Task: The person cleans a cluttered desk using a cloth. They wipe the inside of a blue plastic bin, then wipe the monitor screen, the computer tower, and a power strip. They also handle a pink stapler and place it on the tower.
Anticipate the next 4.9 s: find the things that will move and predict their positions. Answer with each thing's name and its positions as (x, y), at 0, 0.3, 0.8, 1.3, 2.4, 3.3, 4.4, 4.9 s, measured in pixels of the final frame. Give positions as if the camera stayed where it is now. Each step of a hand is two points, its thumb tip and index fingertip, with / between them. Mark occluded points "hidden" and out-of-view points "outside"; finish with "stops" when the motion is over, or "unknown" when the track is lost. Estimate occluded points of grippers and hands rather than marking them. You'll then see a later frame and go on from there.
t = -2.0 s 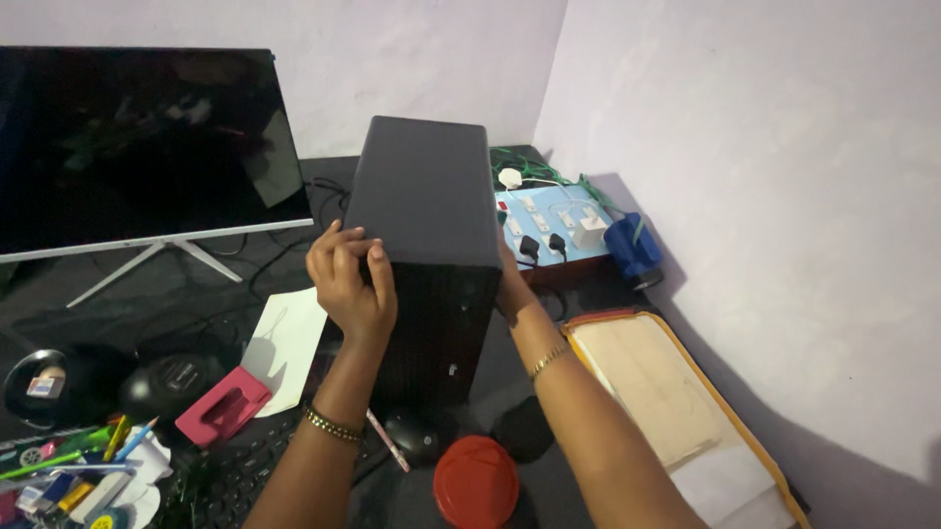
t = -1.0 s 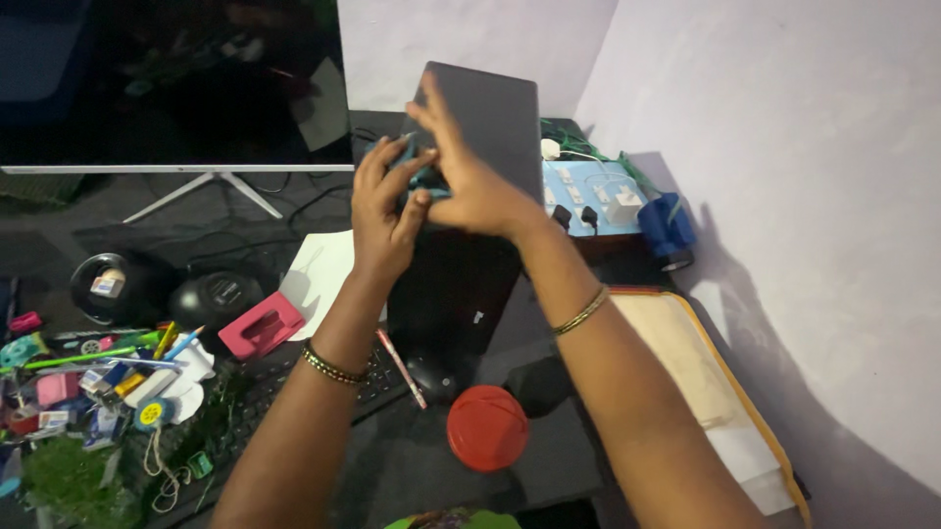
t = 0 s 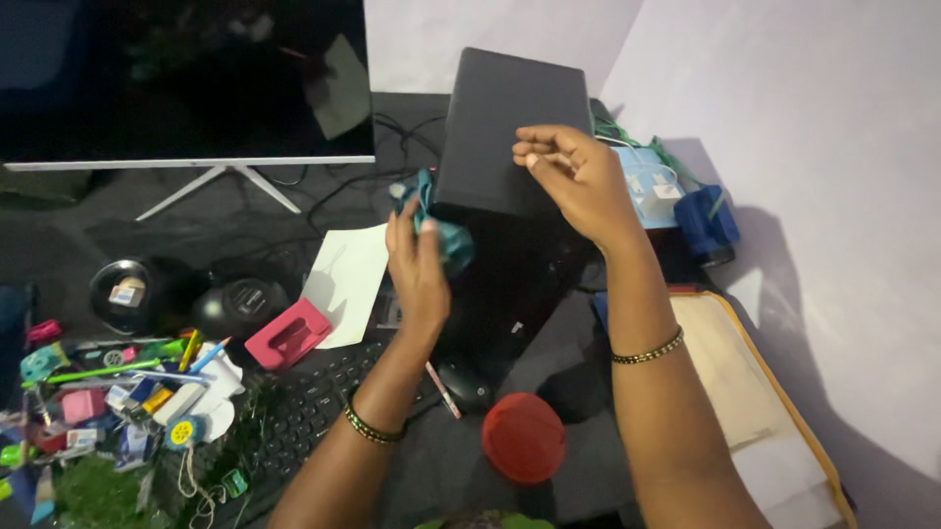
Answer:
teal cloth: (438, 228) (428, 225) (445, 183) (481, 103) (444, 247) (452, 244) (473, 303) (464, 325)
left hand: (427, 233)/(415, 208) (415, 233)/(422, 214) (434, 195)/(437, 185) (461, 100)/(475, 72) (437, 259)/(433, 235) (488, 277)/(460, 242) (412, 314)/(407, 277) (406, 356)/(403, 311)
right hand: (531, 156)/(521, 133) (535, 160)/(526, 138) (538, 162)/(529, 142) (540, 160)/(532, 139) (546, 159)/(537, 140) (503, 197)/(498, 172) (451, 331)/(436, 312) (454, 349)/(429, 335)

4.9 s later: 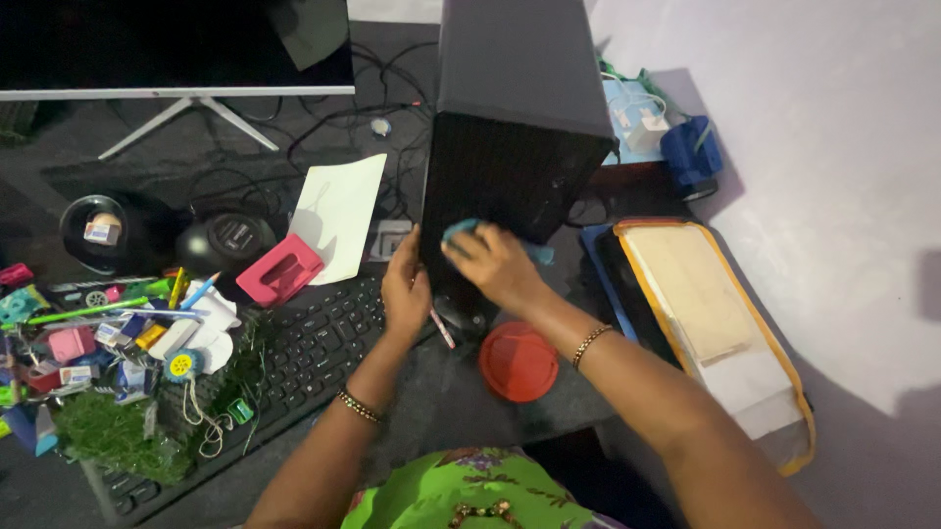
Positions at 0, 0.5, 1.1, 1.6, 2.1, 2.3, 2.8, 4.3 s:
teal cloth: (478, 237) (501, 259) (514, 255) (571, 237) (571, 233) (574, 225) (537, 281) (562, 283)
black computer tower: (510, 125) (510, 125) (510, 125) (533, 126) (529, 120) (535, 119) (519, 99) (519, 99)
left hand: (417, 273)/(414, 230) (421, 286)/(410, 245) (455, 252)/(429, 219) (460, 207)/(438, 181) (457, 210)/(429, 186) (464, 211)/(433, 185) (426, 258)/(411, 229) (544, 284)/(538, 260)
right hand: (468, 260)/(444, 246) (488, 283)/(470, 268) (506, 276)/(499, 270) (557, 244)/(589, 213) (546, 232)/(551, 216) (551, 223)/(555, 212) (521, 275)/(531, 270) (554, 279)/(561, 260)

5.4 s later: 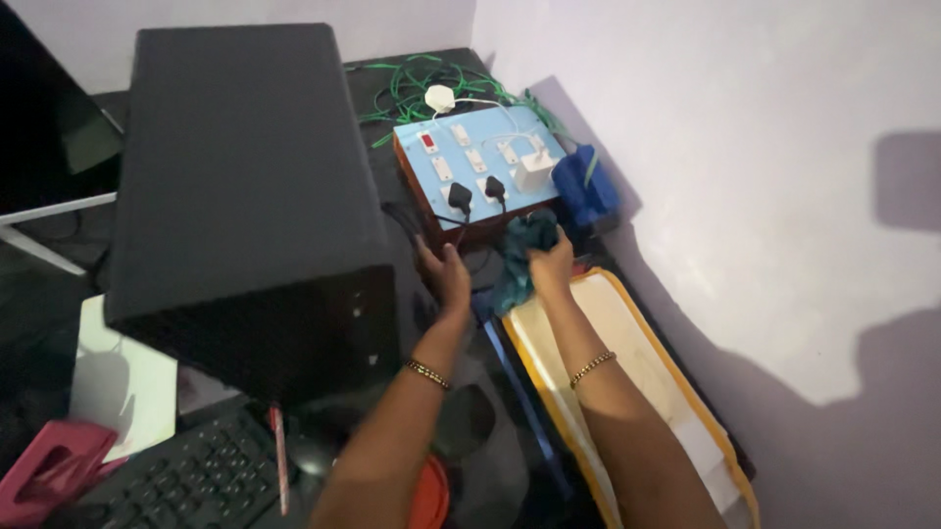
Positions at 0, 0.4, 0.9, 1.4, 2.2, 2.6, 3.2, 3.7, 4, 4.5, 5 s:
teal cloth: (522, 253) (533, 226) (514, 230) (503, 232) (483, 206) (472, 207) (501, 166) (650, 161) (634, 161) (609, 169) (678, 231)
blue plastic container: (587, 188) (587, 188) (587, 188) (587, 188) (587, 188) (587, 188) (587, 188) (587, 188) (580, 194) (575, 188) (623, 224)
left hand: (448, 247)/(419, 239) (446, 229)/(432, 224) (466, 244)/(471, 244) (458, 250)/(468, 253) (469, 294)/(469, 279) (457, 235)/(428, 207) (524, 179)/(521, 126) (511, 185)/(507, 132) (545, 203)/(547, 157) (509, 219)/(500, 179) (517, 214)/(515, 175)
right hand: (527, 249)/(534, 225) (530, 221)/(546, 204) (511, 224)/(521, 212) (500, 233)/(509, 215) (476, 228)/(467, 195) (482, 213)/(475, 192) (501, 160)/(496, 142) (652, 178)/(654, 151) (640, 178)/(641, 155) (597, 188)/(616, 156) (646, 235)/(668, 207)

